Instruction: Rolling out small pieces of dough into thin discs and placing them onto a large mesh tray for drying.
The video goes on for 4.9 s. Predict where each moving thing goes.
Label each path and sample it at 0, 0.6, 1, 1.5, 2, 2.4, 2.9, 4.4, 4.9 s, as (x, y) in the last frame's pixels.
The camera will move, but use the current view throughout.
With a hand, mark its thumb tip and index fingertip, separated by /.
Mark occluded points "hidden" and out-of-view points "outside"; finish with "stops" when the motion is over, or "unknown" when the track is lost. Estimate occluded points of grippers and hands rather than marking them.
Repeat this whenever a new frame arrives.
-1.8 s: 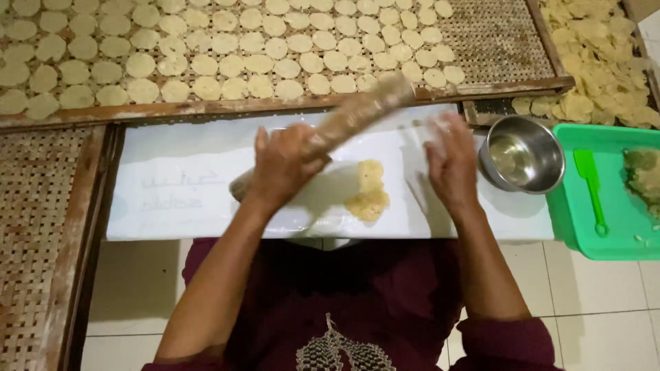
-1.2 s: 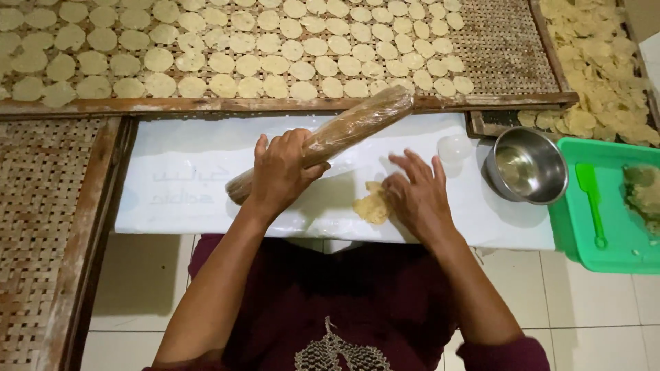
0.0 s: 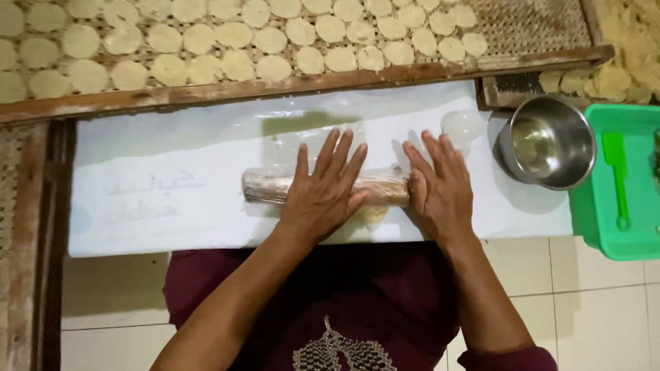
plastic-wrapped wooden rolling pin: (335, 187) (341, 159) (340, 155) (329, 180) (338, 141) (332, 153) (351, 142) (340, 151) (344, 136)
small translucent plastic cup: (461, 128) (461, 128) (461, 128) (461, 128) (461, 128) (461, 128) (461, 128) (461, 128) (473, 98)
left hand: (371, 190)/(363, 146) (367, 125)/(366, 79) (365, 114)/(361, 72) (359, 173)/(345, 130) (359, 94)/(361, 51) (368, 140)/(354, 99) (355, 149)/(367, 125) (366, 122)/(368, 79) (373, 92)/(381, 50)
right hand: (414, 170)/(404, 141) (412, 122)/(414, 89) (403, 117)/(406, 83) (407, 162)/(408, 124) (401, 91)/(406, 55) (389, 137)/(398, 96) (419, 194)/(421, 133) (415, 121)/(416, 91) (427, 89)/(428, 60)

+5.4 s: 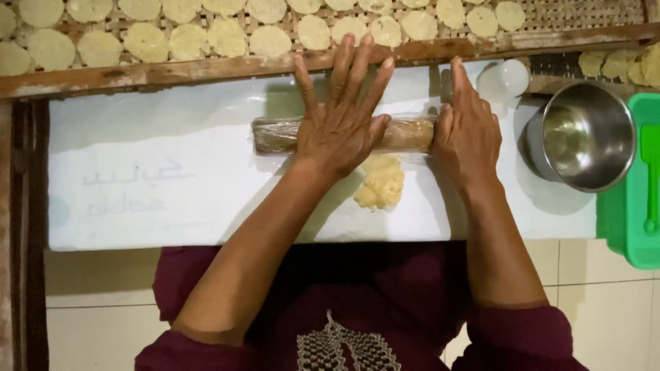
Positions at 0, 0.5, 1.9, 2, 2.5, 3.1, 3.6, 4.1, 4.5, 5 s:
plastic-wrapped wooden rolling pin: (348, 135) (350, 153) (364, 133) (361, 140) (353, 154) (356, 104) (354, 141) (362, 73) (325, 90) (321, 99)
left hand: (390, 117)/(388, 58) (384, 164)/(377, 115) (380, 60)/outside (378, 73)/(380, 16) (381, 133)/(372, 73) (371, 44)/outside (381, 136)/(356, 92) (347, 119)/(321, 64) (319, 135)/(285, 85) (313, 139)/(284, 93)
right hand: (450, 110)/(458, 63) (442, 153)/(463, 108) (430, 62)/(448, 7) (433, 80)/(444, 18) (423, 127)/(442, 71) (426, 46)/outside (422, 125)/(440, 76) (466, 145)/(473, 119) (428, 170)/(428, 166) (419, 180)/(418, 173)

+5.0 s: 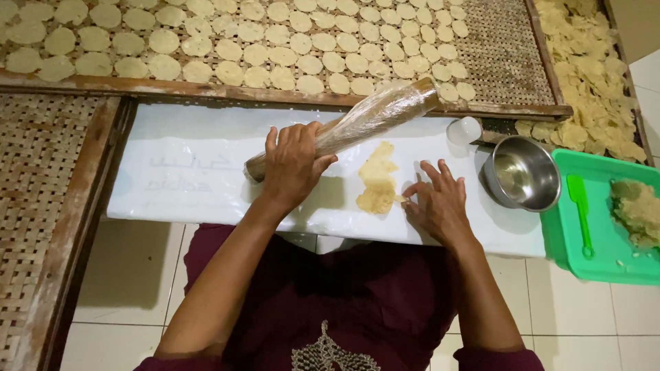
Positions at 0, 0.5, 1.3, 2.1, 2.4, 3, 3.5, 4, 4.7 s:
plastic-wrapped wooden rolling pin: (341, 131) (346, 137) (350, 171) (348, 159) (342, 170) (344, 156) (340, 167) (343, 174) (344, 157)
left hand: (333, 158)/(318, 126) (336, 164)/(323, 132) (342, 193)/(341, 160) (364, 142)/(357, 103) (360, 166)/(349, 127) (356, 140)/(357, 105) (356, 165)/(347, 130) (355, 192)/(351, 152) (363, 154)/(355, 115)
right hand: (407, 205)/(406, 200) (398, 179)/(394, 175) (439, 149)/(435, 136) (402, 127)/(407, 102) (404, 146)/(403, 123) (405, 134)/(406, 107) (408, 154)/(406, 127) (411, 175)/(422, 146) (405, 146)/(407, 117)

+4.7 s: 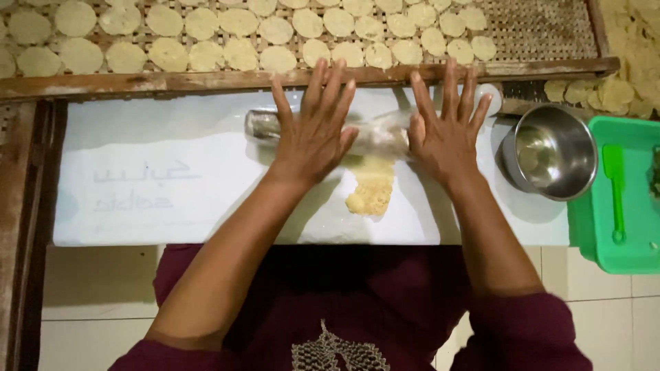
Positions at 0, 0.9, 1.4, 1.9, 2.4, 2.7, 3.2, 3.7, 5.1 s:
plastic-wrapped wooden rolling pin: (336, 133) (334, 161) (338, 135) (337, 128) (328, 154) (339, 156) (250, 142) (244, 142) (334, 141)
small translucent plastic cup: (487, 100) (487, 100) (487, 100) (487, 100) (487, 100) (487, 100) (488, 102) (479, 91) (474, 85)
left hand: (361, 128)/(349, 78) (357, 170)/(353, 124) (351, 114)/(362, 60) (358, 108)/(366, 55) (359, 159)/(347, 111) (342, 168)/(350, 134) (257, 166)/(248, 115) (273, 156)/(270, 107) (396, 133)/(387, 74)
right hand: (414, 117)/(419, 75) (407, 165)/(407, 129) (416, 110)/(422, 67) (409, 101)/(420, 56) (418, 137)/(424, 96) (441, 141)/(456, 101) (467, 133)/(467, 99) (466, 118)/(470, 85) (409, 126)/(419, 86)

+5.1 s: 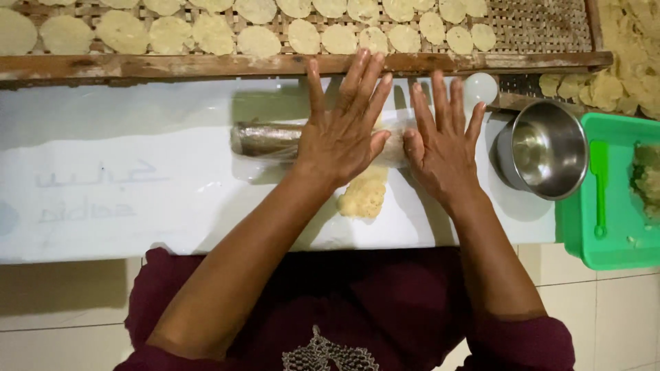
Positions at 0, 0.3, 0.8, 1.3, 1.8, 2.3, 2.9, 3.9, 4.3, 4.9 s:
plastic-wrapped wooden rolling pin: (328, 142) (333, 156) (247, 151) (206, 144) (183, 140) (174, 142) (174, 144) (189, 150) stops
small translucent plastic cup: (478, 92) (478, 92) (481, 96) (460, 126) (355, 150) (356, 151) (354, 145) (358, 151) (366, 147) (407, 141)
left hand: (392, 135)/(387, 73) (391, 157)/(385, 106) (287, 149)/(287, 93) (263, 144)/(253, 84) (280, 148)/(259, 75) (279, 152)/(255, 77) (238, 163)/(285, 98) (253, 162)/(290, 100) (256, 170)/(286, 111) (262, 173)/(286, 116)
right hand: (408, 129)/(419, 86) (412, 153)/(428, 110) (476, 113)/(490, 74) (454, 134)/(454, 97) (372, 170)/(350, 134) (365, 166)/(349, 130) (350, 160)/(362, 97) (359, 169)/(354, 124) (374, 171)/(365, 123) (414, 165)/(416, 118)

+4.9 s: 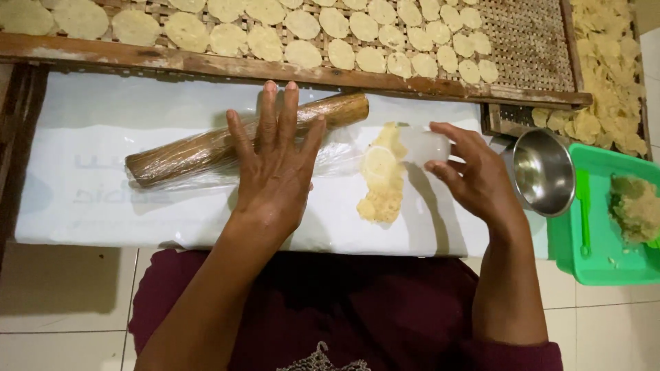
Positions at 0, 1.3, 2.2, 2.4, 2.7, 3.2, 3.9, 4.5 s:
small piece of yellow dough: (382, 175) (382, 175) (382, 175) (382, 175) (375, 181) (377, 188) (376, 189) (385, 176)
small translucent plastic cup: (425, 147) (379, 159) (424, 160) (434, 160) (449, 160) stops
left hand: (286, 174)/(315, 122) (279, 180)/(316, 129) (297, 185)/(315, 130) (278, 183)/(317, 135) (279, 186)/(316, 136) (279, 185)/(314, 137) (347, 195)/(347, 181) (329, 189)/(341, 179)
right hand: (429, 169)/(431, 129) (387, 180)/(372, 140) (439, 180)/(433, 139) (419, 149)/(396, 138) (409, 149)/(374, 132) (435, 148)/(427, 152) (386, 186)/(380, 167) (384, 210)/(394, 198)

